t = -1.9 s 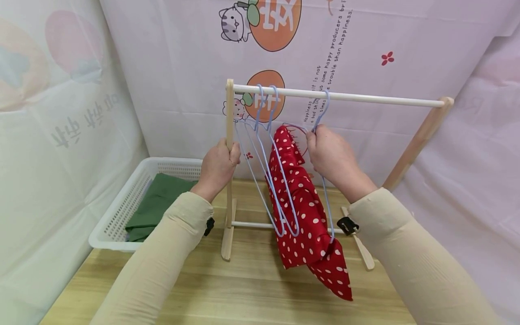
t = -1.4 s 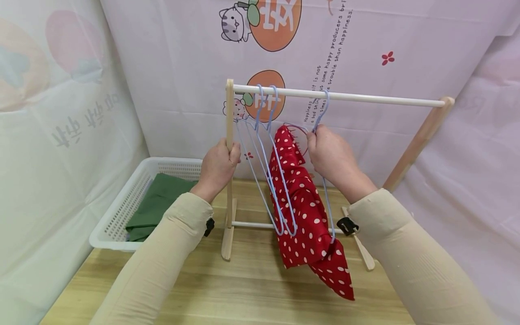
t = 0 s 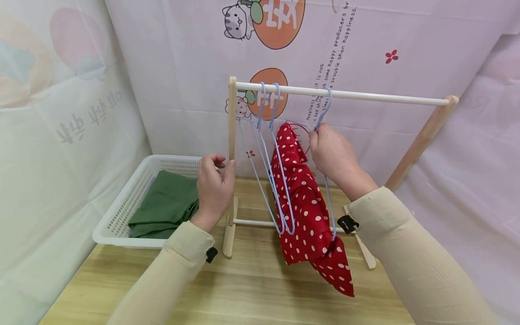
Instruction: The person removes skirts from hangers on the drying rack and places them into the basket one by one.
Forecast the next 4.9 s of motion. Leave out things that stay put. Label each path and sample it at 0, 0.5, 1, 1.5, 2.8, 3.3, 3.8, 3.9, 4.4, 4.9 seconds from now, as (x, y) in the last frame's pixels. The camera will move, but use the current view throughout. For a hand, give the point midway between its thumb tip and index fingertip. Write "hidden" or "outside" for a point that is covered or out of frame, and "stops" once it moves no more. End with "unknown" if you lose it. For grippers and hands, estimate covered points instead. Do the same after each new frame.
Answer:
red polka-dot skirt: (307, 212) (307, 212) (307, 212) (307, 212) (296, 211) (294, 210) (294, 213) (294, 213) stops
left hand: (233, 161) (255, 191) (275, 206) (282, 208) (264, 197) (261, 189) (260, 192) stops

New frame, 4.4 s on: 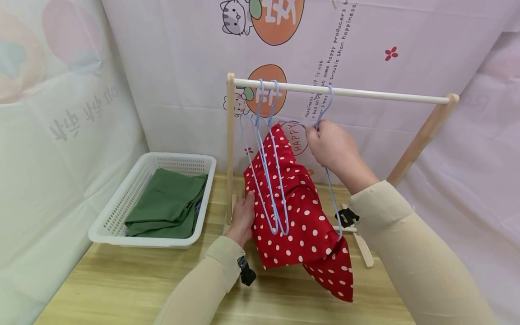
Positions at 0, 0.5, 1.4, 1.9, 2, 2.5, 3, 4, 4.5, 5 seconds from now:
red polka-dot skirt: (292, 214) (293, 215) (294, 217) (295, 217) (296, 216) (296, 215) (299, 214) (304, 221) (302, 223) (300, 223)
light blue wire hanger: (324, 167) (327, 167) (338, 168) (345, 170) (345, 170) (349, 170) (351, 170) (355, 171) stops
left hand: (259, 194) (259, 194) (256, 194) (254, 194) (253, 195) (251, 195) (248, 200) (248, 207) (246, 209) (240, 210)
right hand: (315, 128) (317, 127) (329, 133) (336, 134) (336, 134) (340, 134) (342, 135) (346, 136) stops

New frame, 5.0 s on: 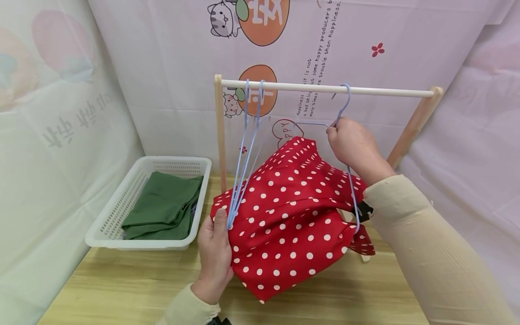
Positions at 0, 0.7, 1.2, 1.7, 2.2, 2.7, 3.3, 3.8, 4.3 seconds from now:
red polka-dot skirt: (289, 218) (285, 217) (282, 217) (277, 221) (270, 227) (261, 234) (214, 268) (196, 274) (165, 272)
light blue wire hanger: (344, 167) (343, 167) (342, 167) (342, 168) (341, 166) (340, 166) (337, 166) stops
left hand: (232, 209) (222, 209) (215, 210) (206, 211) (191, 215) (177, 212) (153, 210) (135, 213) (105, 198)

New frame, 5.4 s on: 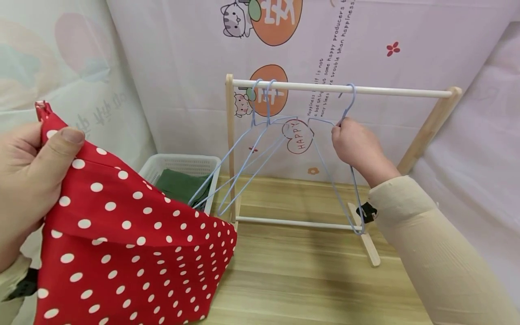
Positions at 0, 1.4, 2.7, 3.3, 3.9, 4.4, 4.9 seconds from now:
red polka-dot skirt: (126, 239) hidden (112, 198) (108, 194) (104, 183) (92, 171) (62, 162)

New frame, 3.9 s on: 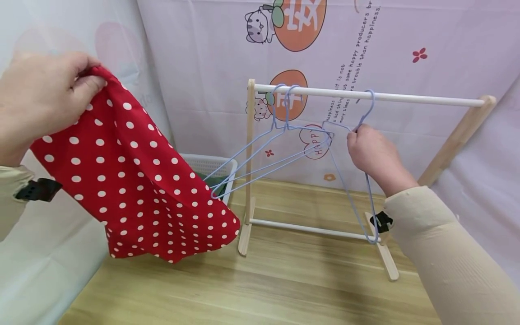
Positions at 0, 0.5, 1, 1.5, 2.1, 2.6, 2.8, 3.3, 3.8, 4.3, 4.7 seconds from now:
red polka-dot skirt: (132, 179) (122, 167) (97, 158) (88, 163) (101, 164) (117, 155) (118, 155) (125, 163) (124, 163) (126, 156) (130, 151)
left hand: (106, 79) (96, 58) (66, 17) (67, 46) (84, 64) (85, 60) (91, 61) (108, 82) (105, 84) (107, 66) (108, 57)

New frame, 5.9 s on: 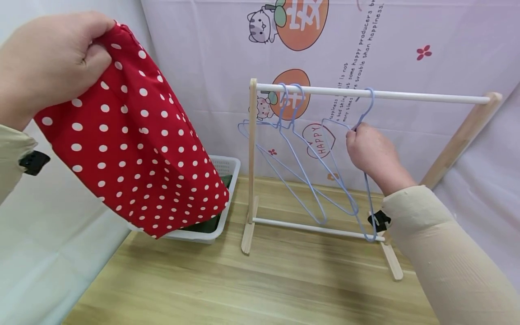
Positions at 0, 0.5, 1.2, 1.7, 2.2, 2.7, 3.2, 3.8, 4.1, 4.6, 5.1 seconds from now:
red polka-dot skirt: (137, 143) (136, 150) (155, 146) (176, 138) (205, 130) (220, 133) (215, 147) (185, 161) (176, 171) (172, 179) (177, 183)
left hand: (116, 39) (124, 49) (133, 40) (147, 39) (175, 42) (192, 53) (175, 75) (138, 101) (129, 112) (133, 129) (144, 135)

